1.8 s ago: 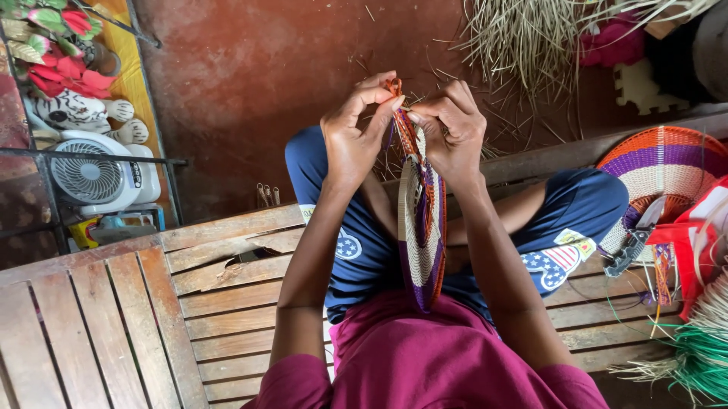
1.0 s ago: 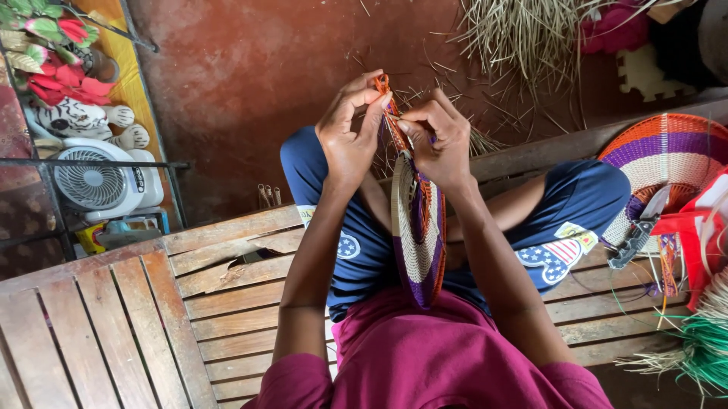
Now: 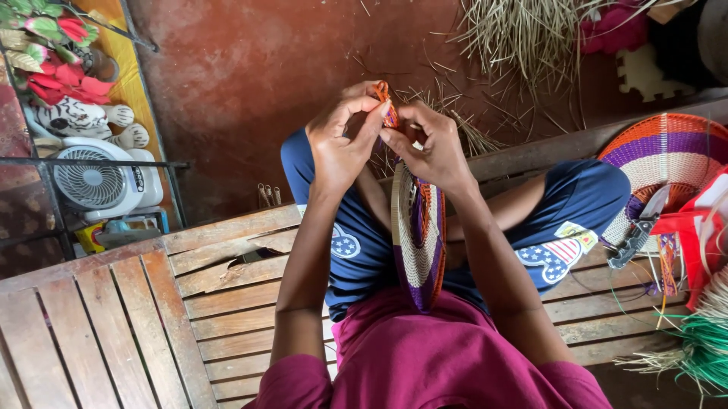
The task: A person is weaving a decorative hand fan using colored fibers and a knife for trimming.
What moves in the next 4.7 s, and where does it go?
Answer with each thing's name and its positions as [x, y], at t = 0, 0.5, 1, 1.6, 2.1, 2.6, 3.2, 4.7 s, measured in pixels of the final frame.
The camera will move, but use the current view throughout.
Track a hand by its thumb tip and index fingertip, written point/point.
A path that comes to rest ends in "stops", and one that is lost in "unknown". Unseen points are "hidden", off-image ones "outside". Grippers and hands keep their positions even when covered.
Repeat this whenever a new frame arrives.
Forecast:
left hand: [388, 101]/[381, 105] [383, 97]/[379, 103] [385, 105]/[381, 109] [385, 106]/[382, 112] [387, 104]/[381, 106] [390, 107]/[384, 110] [398, 109]/[394, 112] [400, 110]/[396, 112]
right hand: [384, 134]/[388, 123] [385, 131]/[395, 130] [386, 131]/[395, 132] [387, 133]/[393, 131] [388, 135]/[394, 133] [393, 119]/[400, 118] [407, 116]/[408, 121] [413, 114]/[411, 116]

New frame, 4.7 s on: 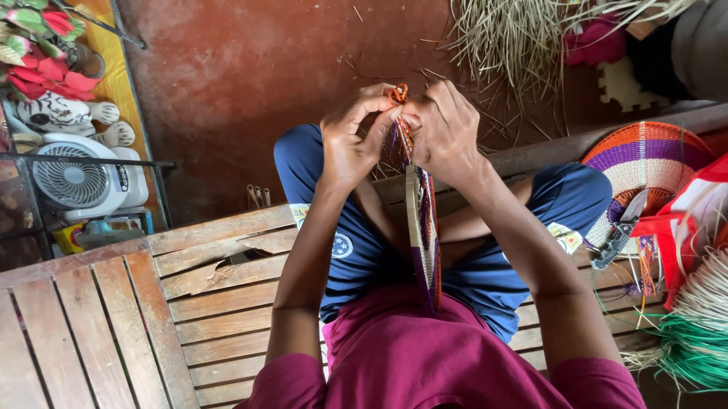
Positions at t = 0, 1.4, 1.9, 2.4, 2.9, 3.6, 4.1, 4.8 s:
left hand: [396, 108]/[393, 110] [388, 109]/[385, 110] [401, 126]/[397, 129] [403, 124]/[402, 126] [406, 122]/[402, 119] [411, 120]/[408, 120] [400, 121]/[401, 122] [390, 119]/[389, 122]
right hand: [409, 112]/[406, 115] [397, 152]/[397, 152] [400, 142]/[398, 130] [410, 137]/[405, 139] [408, 131]/[405, 133] [416, 133]/[415, 128] [406, 135]/[403, 136] [406, 135]/[402, 136]

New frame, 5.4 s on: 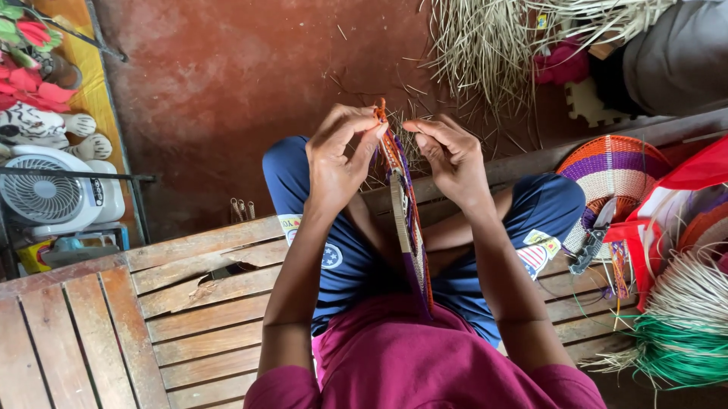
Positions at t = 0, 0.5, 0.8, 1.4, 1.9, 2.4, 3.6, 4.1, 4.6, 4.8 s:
purple, white and orange woven hand fan: [407, 223] [403, 219] [400, 219] [394, 221] [392, 223] [395, 222] stops
thin metal weaving needle: [407, 123] [391, 125] [388, 129] [378, 132] [377, 137] [378, 132] hidden hidden hidden hidden
left hand: [383, 125]/[382, 127] [373, 120]/[368, 119] [374, 121]/[370, 123] [366, 123]/[361, 125] [365, 124]/[362, 128] [364, 123]/[359, 128] [381, 132]/[373, 136] stops
right hand: [421, 137]/[403, 125] [402, 138]/[393, 120] [404, 133]/[390, 123] [391, 140]/[377, 133] [392, 141]/[376, 136] [380, 132]/[380, 134] [385, 143]/[382, 141] [382, 144]/[379, 139] stops

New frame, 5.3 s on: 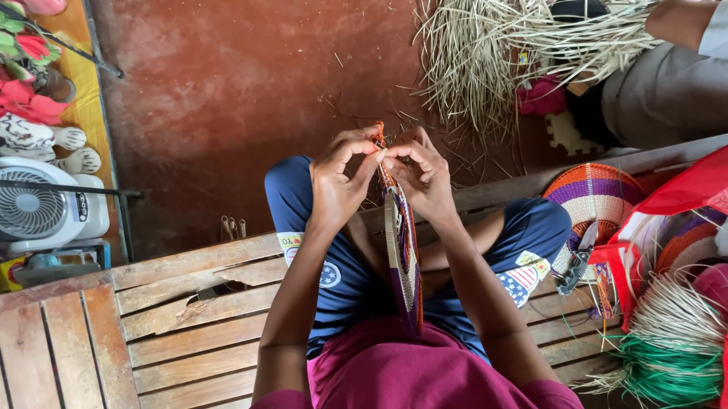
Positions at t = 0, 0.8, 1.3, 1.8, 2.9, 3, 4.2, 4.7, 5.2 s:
purple, white and orange woven hand fan: [400, 236] [399, 237] [401, 237] [398, 234] [388, 232] stops
thin metal weaving needle: hidden hidden hidden [380, 149] [370, 143] [370, 143] [376, 143] [376, 128] [375, 125]
left hand: [384, 148]/[378, 152] [379, 149]/[377, 154] [384, 151]/[378, 154] [366, 143]/[362, 143] [353, 137]/[350, 136] [352, 139]/[349, 137] [356, 142]/[350, 141] [352, 142]/[351, 148] [356, 146]/[352, 149]
right hand: [384, 160]/[380, 159] [387, 162]/[384, 160] [385, 160]/[384, 158] [384, 157]/[382, 148] [383, 141]/[379, 151] [385, 140]/[379, 152] [375, 154]/[379, 137] [357, 155]/[357, 142] [360, 151]/[355, 143]

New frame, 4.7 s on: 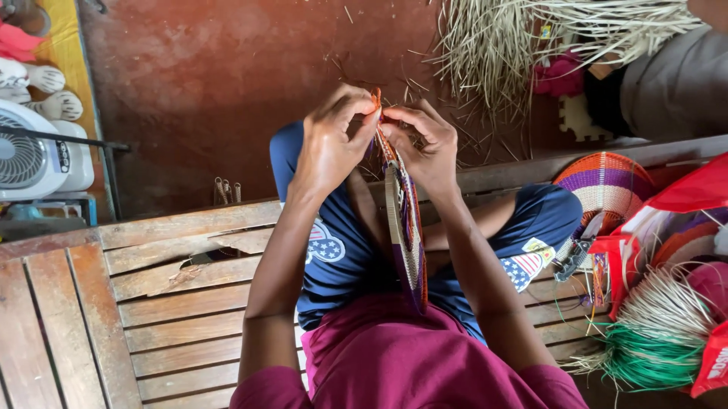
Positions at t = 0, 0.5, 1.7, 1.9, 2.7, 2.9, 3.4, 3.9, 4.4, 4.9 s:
thin metal weaving needle: [406, 95] [405, 92] hidden hidden [406, 93] [403, 96] [403, 97] [416, 108] [429, 121] [442, 133]
left hand: [377, 109]/[375, 116] [382, 114]/[378, 117] [370, 112]/[366, 116] [372, 112]/[368, 114] [379, 114]/[373, 111] [378, 118]/[370, 99] [391, 129]/[384, 96] [377, 120]/[372, 94] [381, 129]/[383, 102] [389, 135]/[383, 99]
right hand: [381, 125]/[383, 110] [385, 120]/[381, 111] [379, 134]/[380, 106] [379, 132]/[382, 108] [378, 128]/[385, 110] [376, 125]/[382, 114] [400, 124]/[400, 135] [409, 156]/[411, 168] [420, 177]/[415, 180] [442, 163]/[443, 171]

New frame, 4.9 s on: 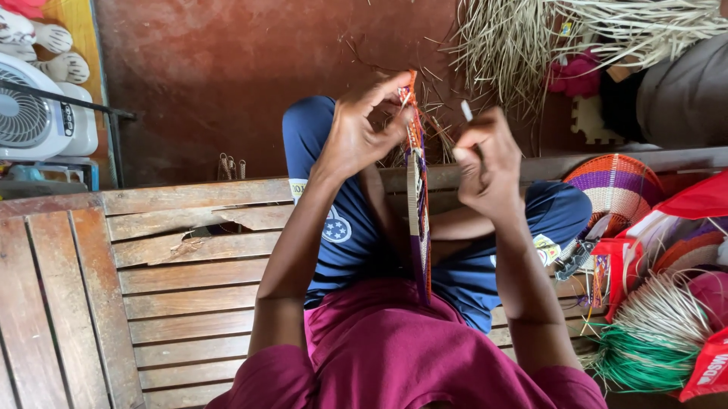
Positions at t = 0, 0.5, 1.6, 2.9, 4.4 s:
purple, white and orange woven hand fan: [417, 199] [405, 199] [403, 200] [392, 197] [408, 193]
left hand: [412, 111]/[408, 73] [390, 99]/[395, 84] [385, 97]/[389, 80] [389, 116]/[391, 119] [395, 93]/[391, 91]
right hand: [465, 143]/[464, 152] [415, 124]/[414, 103] [404, 117]/[401, 110] [405, 112]/[401, 120] [417, 111]/[404, 105]

